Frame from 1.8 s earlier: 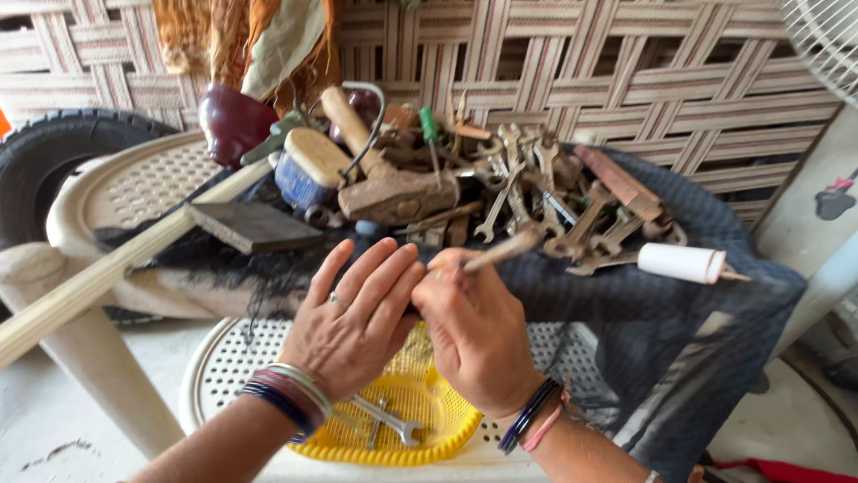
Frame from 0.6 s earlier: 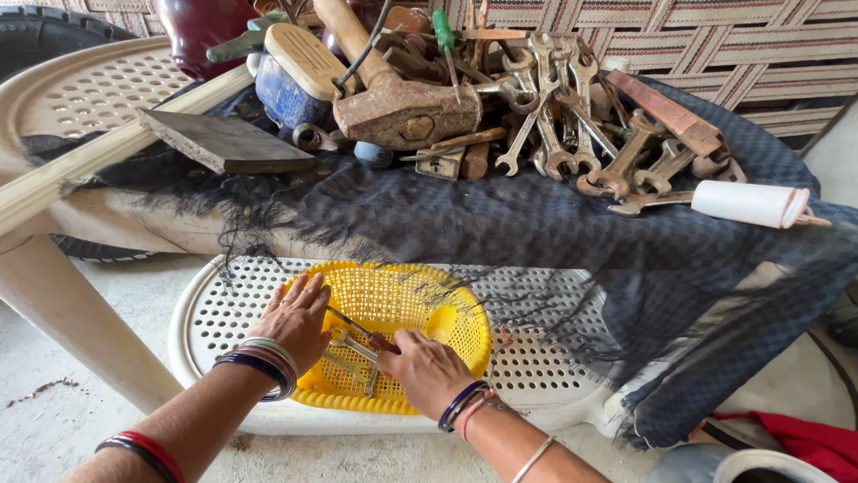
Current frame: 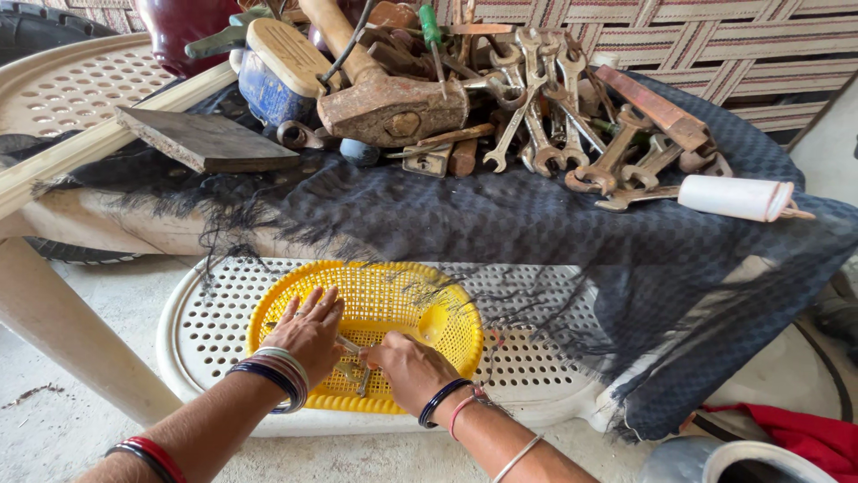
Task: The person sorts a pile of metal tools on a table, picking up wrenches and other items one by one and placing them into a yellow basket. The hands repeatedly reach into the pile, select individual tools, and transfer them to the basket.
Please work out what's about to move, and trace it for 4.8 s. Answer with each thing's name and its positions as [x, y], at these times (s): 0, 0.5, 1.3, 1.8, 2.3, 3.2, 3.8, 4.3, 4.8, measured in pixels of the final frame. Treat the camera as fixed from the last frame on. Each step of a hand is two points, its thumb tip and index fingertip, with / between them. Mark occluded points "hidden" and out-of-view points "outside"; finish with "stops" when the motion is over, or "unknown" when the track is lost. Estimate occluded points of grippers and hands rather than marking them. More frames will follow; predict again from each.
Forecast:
left hand: [337, 348]/[339, 299] [387, 363]/[388, 312] [542, 313]/[559, 263] [446, 133]/[415, 47] [454, 145]/[429, 57] [451, 145]/[425, 52] [446, 147]/[420, 60] [440, 144]/[405, 58] [428, 144]/[395, 59]
right hand: [390, 367]/[365, 362] [396, 362]/[387, 352] [595, 86]/[595, 86] [529, 143]/[548, 79] [519, 163]/[536, 94] [521, 168]/[547, 75] [517, 170]/[540, 83] [515, 170]/[530, 85] [502, 164]/[519, 81]

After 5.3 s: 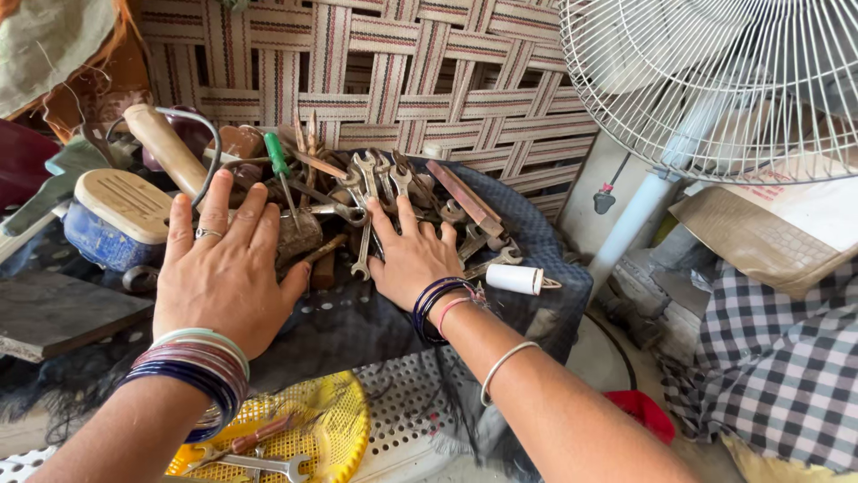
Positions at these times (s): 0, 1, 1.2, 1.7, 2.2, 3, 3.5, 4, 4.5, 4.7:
tarnished open-ended wrench: [362, 205] [362, 205] [362, 205] [362, 205] [362, 205] [362, 205] [362, 205] [384, 222] [385, 213] [389, 214]
left hand: [305, 267]/[267, 201] [312, 272]/[277, 203] [314, 271]/[277, 206] [325, 267]/[292, 202] [321, 277]/[292, 215] [365, 313]/[357, 250] [374, 252]/[360, 250] [373, 259]/[358, 251] [379, 278]/[382, 234] [381, 275]/[377, 244]
right hand: [371, 264]/[374, 199] [378, 265]/[380, 198] [379, 265]/[381, 198] [387, 263]/[390, 198] [392, 275]/[395, 210] [432, 276]/[426, 268] [380, 248]/[401, 230] [398, 249]/[405, 219] [406, 250]/[410, 251] [408, 246]/[417, 245]

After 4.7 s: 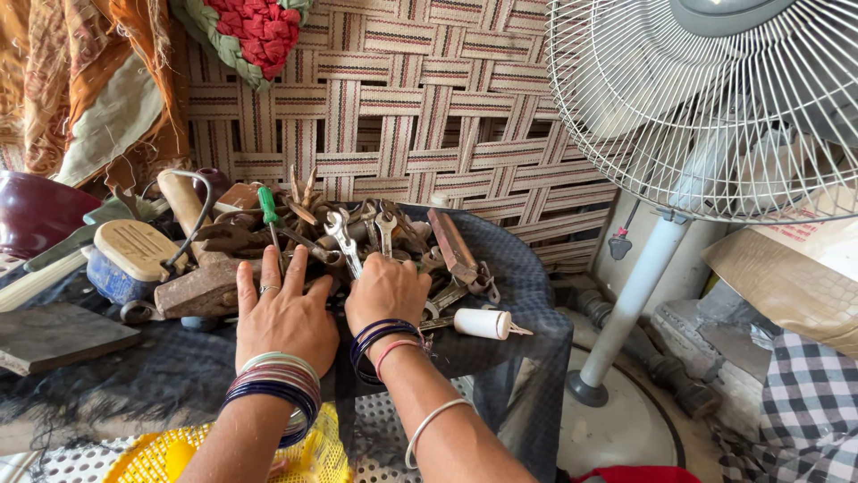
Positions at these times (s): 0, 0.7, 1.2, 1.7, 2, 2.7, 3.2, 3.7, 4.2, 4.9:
small silver open-ended wrench: hidden [331, 247] [285, 310] [264, 390] [263, 464] outside outside hidden hidden hidden
tarnished open-ended wrench: [349, 251] [282, 225] [223, 286] [211, 389] [201, 467] outside outside outside hidden hidden
left hand: [322, 306]/[325, 277] [313, 296]/[304, 255] [180, 281]/[247, 265] [220, 380]/[253, 360] [220, 467]/[261, 439] outside/[262, 481] outside outside/[252, 475] [251, 464]/[271, 462] [279, 453]/outside
right hand: [358, 279]/[369, 278] [312, 261]/[323, 257] [249, 334]/[252, 324] [240, 429]/[233, 418] outside outside outside outside outside [203, 464]/[203, 476]

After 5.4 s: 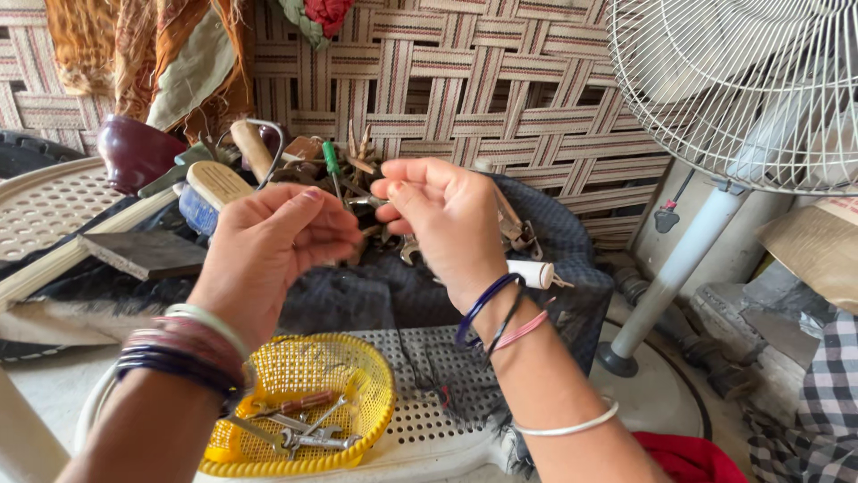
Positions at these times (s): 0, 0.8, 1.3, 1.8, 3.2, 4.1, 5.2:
long steel open-ended wrench: [405, 211] [405, 211] [402, 198] [411, 204] [320, 242] [316, 389] [312, 422]
left hand: [313, 194]/[336, 210] [367, 251]/[361, 220] [363, 224]/[360, 206] [362, 226]/[358, 204] [350, 329]/[341, 276] [286, 406]/[287, 402] [299, 409]/[304, 409]
right hand: [392, 182]/[382, 168] [381, 271]/[385, 242] [410, 244]/[408, 208] [415, 227]/[425, 206] [346, 278]/[355, 275] [353, 407]/[358, 402] [318, 447]/[306, 433]

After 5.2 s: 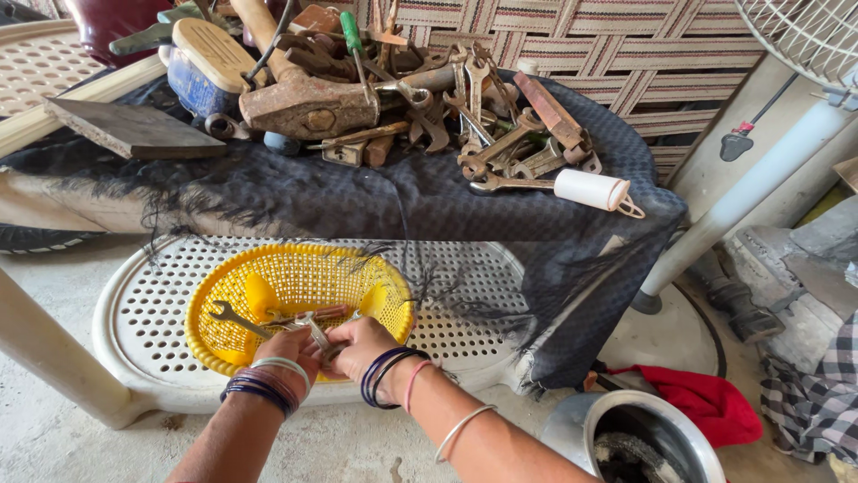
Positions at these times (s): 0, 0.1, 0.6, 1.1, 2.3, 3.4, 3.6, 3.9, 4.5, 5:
white plastic cylinder with loop: [591, 190] [591, 190] [591, 190] [591, 190] [591, 190] [591, 190] [591, 190] [591, 190] [580, 185] [608, 154]
left hand: [305, 325]/[311, 325] [305, 324]/[311, 323] [304, 308]/[307, 309] [310, 295]/[314, 295] [416, 297]/[362, 317] [396, 148]/[384, 94] [406, 157]/[388, 102] [399, 168]/[393, 123] [400, 163]/[390, 131] [500, 188]/[494, 157]
right hand: [325, 365]/[312, 351] [332, 359]/[320, 343] [345, 358]/[316, 330] [340, 346]/[317, 315] [333, 202]/[330, 210] [436, 161]/[438, 119] [417, 171]/[418, 132] [417, 174]/[416, 172] [569, 175]/[588, 146] [585, 169]/[588, 127]

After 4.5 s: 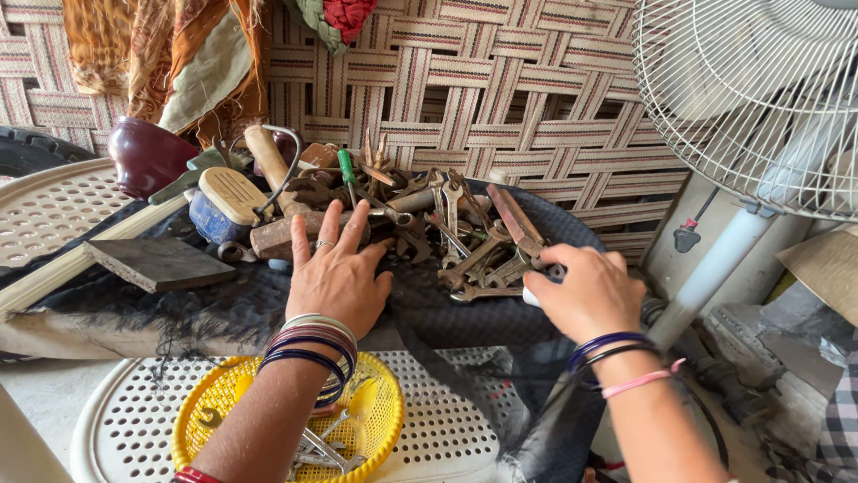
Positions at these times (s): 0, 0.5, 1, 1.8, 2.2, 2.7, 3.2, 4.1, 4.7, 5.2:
white plastic cylinder with loop: [539, 293] [557, 268] [526, 269] [345, 331] [295, 419] [277, 445] [290, 423] hidden hidden hidden
left hand: [388, 277]/[380, 250] [475, 294]/[469, 267] [469, 299]/[462, 281] [310, 308]/[317, 306] [284, 386]/[301, 385] [275, 421]/[284, 432] [274, 408]/[289, 412] [404, 365]/[387, 367] [425, 280]/[415, 254] [423, 298]/[416, 295]
right hand: [530, 282]/[545, 257] [543, 277]/[542, 243] [525, 279]/[526, 249] [358, 356]/[354, 337] [302, 451]/[292, 437] [314, 461]/[286, 443] [323, 445]/[293, 418] [381, 325]/[371, 303] [443, 303]/[449, 278] [467, 300]/[462, 284]

